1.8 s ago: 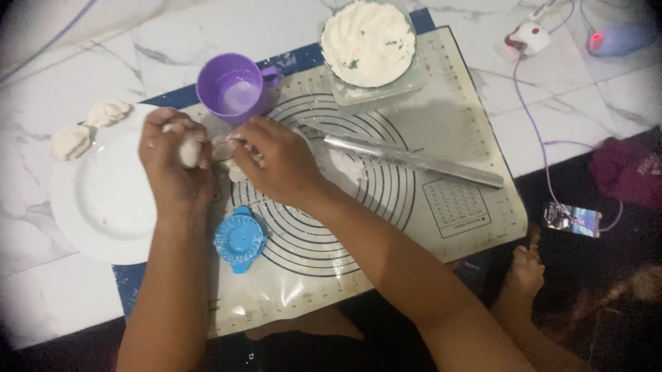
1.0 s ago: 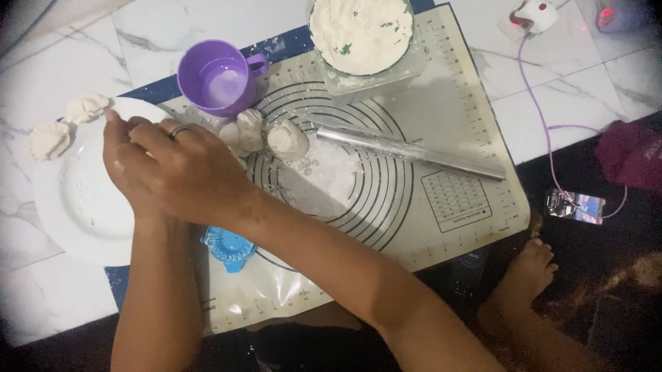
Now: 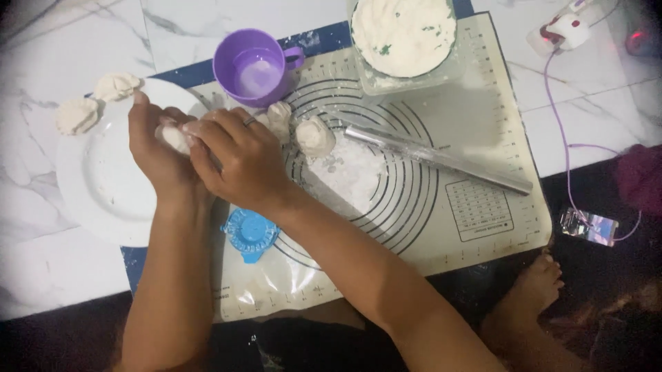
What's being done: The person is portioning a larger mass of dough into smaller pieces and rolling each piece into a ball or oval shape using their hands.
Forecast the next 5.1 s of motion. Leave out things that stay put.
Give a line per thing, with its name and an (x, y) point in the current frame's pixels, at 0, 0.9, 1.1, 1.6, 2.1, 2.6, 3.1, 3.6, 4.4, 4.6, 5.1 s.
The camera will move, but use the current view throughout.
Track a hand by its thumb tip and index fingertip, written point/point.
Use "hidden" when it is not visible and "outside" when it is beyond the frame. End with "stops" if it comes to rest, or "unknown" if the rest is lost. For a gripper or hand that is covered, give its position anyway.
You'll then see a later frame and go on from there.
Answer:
smooth white dough ball: (175, 138) (176, 124) (177, 125) (179, 137) (159, 116) (169, 148) (175, 120) (166, 152) (174, 169) (247, 134) (321, 162)
left hand: (135, 95)/(159, 130) (152, 100)/(160, 94) (147, 101)/(167, 100) (140, 96)/(174, 122) (118, 88)/(148, 86) (130, 103)/(164, 129) (147, 105)/(156, 84) (129, 106)/(152, 136) (99, 135)/(157, 112) (114, 147)/(162, 118) (153, 140)/(161, 140)
right hand: (189, 137)/(191, 135) (195, 136)/(189, 124) (200, 137)/(191, 125) (188, 133)/(180, 126) (181, 135)/(185, 146) (187, 144)/(188, 148) (191, 143)/(183, 146) (188, 142)/(186, 152) (174, 172)/(163, 140) (248, 122)/(246, 106) (320, 108)/(314, 147)

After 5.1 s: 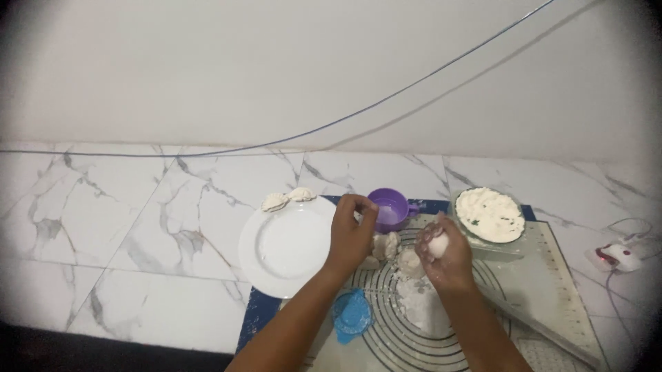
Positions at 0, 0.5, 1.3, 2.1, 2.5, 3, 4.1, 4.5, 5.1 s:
smooth white dough ball: (439, 245) (428, 237) (421, 242) (427, 236) (442, 250) (439, 253) (435, 245) (440, 253) (434, 257)
left hand: (374, 205)/(372, 207) (378, 213)/(376, 216) (384, 230)/(381, 220) (388, 226)/(383, 221) (389, 229)/(384, 224) (390, 229)/(386, 225) (389, 236)/(387, 232) stops
right hand: (443, 216)/(439, 234) (433, 221)/(425, 219) (424, 228)/(414, 219) (435, 215)/(421, 217) (442, 217)/(442, 241) (441, 221)/(436, 242) (423, 243)/(424, 233) (424, 237)/(422, 236) (436, 226)/(435, 245)

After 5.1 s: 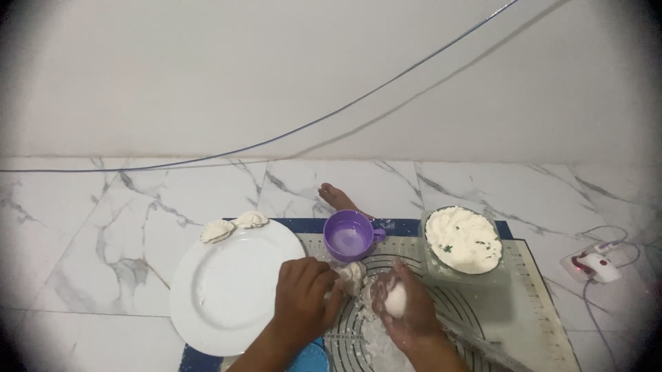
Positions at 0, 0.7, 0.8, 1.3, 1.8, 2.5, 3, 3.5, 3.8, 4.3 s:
smooth white dough ball: (395, 300) (409, 292) (407, 295) (406, 283) (401, 278) (398, 274) (412, 281) (416, 296) (397, 269) (402, 286)
right hand: (398, 261)/(396, 285) (418, 254)/(408, 278) (414, 254)/(409, 276) (417, 253)/(402, 258) (416, 258)/(404, 256) (409, 260)/(395, 248) (418, 256)/(415, 259) (420, 251)/(421, 275) (410, 254)/(398, 249) (411, 256)/(408, 269)

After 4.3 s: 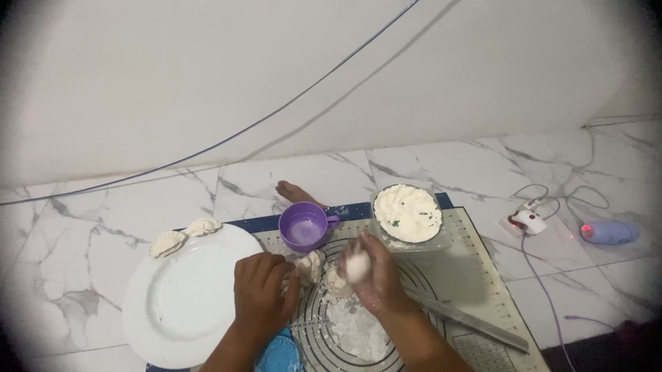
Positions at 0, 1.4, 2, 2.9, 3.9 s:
smooth white dough ball: (358, 266) (352, 259) (353, 259) (365, 266) (310, 272)
left hand: (298, 275)/(293, 269) (297, 275)/(294, 268) (301, 274)/(296, 267) (300, 272)/(296, 268) (311, 279)/(307, 251)
right hand: (364, 236)/(362, 248) (358, 238)/(348, 235) (366, 237)/(350, 237) (364, 232)/(365, 251) (307, 287)/(311, 256)

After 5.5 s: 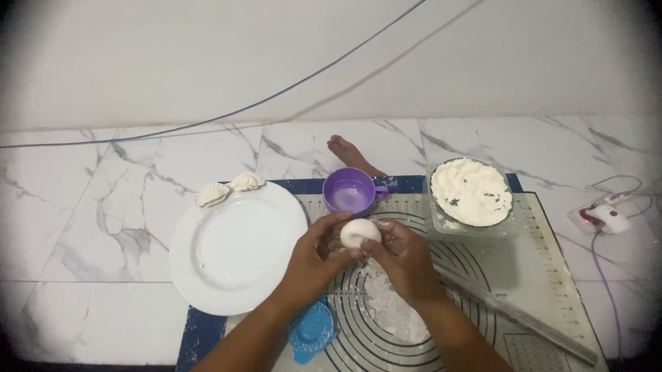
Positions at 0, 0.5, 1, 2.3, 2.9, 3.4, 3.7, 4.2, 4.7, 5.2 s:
smooth white dough ball: (360, 235) (367, 238) (365, 240) (350, 253) (364, 258) (353, 253) (356, 252) (362, 252) (368, 240) (363, 227)
left hand: (364, 256)/(353, 218) (367, 254)/(357, 218) (366, 254)/(359, 228) (345, 265)/(341, 240) (364, 272)/(360, 245) (357, 267)/(343, 232) (354, 266)/(346, 238) (355, 265)/(348, 239) (350, 257)/(342, 222) (355, 238)/(350, 214)
right hand: (365, 241)/(366, 228) (367, 236)/(367, 235) (365, 237)/(365, 236) (360, 248)/(354, 240) (362, 254)/(360, 251) (355, 251)/(355, 247) (359, 252)/(361, 240) (367, 256)/(367, 240) (380, 236)/(381, 225) (365, 234)/(362, 228)

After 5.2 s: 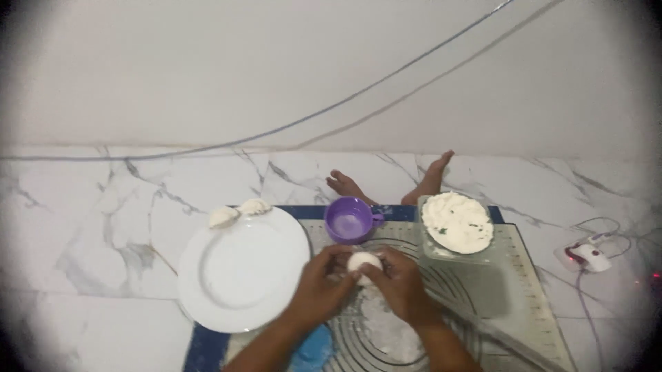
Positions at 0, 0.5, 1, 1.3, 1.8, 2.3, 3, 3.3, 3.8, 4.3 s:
smooth white dough ball: (364, 266) (376, 271) (368, 275) (365, 274) (366, 276) (405, 272) (402, 274) (400, 278) (387, 266) (404, 285)
left hand: (357, 276)/(353, 253) (368, 283)/(365, 256) (355, 290)/(351, 262) (364, 284)/(351, 252) (357, 291)/(342, 252) (335, 264)/(331, 245) (343, 265)/(341, 250) (342, 266)/(341, 251) (339, 262)/(339, 250) (339, 262)/(340, 251)
right hand: (366, 271)/(364, 265) (377, 279)/(374, 265) (373, 283)/(370, 271) (365, 280)/(363, 269) (364, 280)/(361, 268) (405, 247)/(404, 260) (400, 258)/(394, 259) (399, 252)/(395, 261) (396, 250)/(383, 241) (405, 244)/(404, 274)

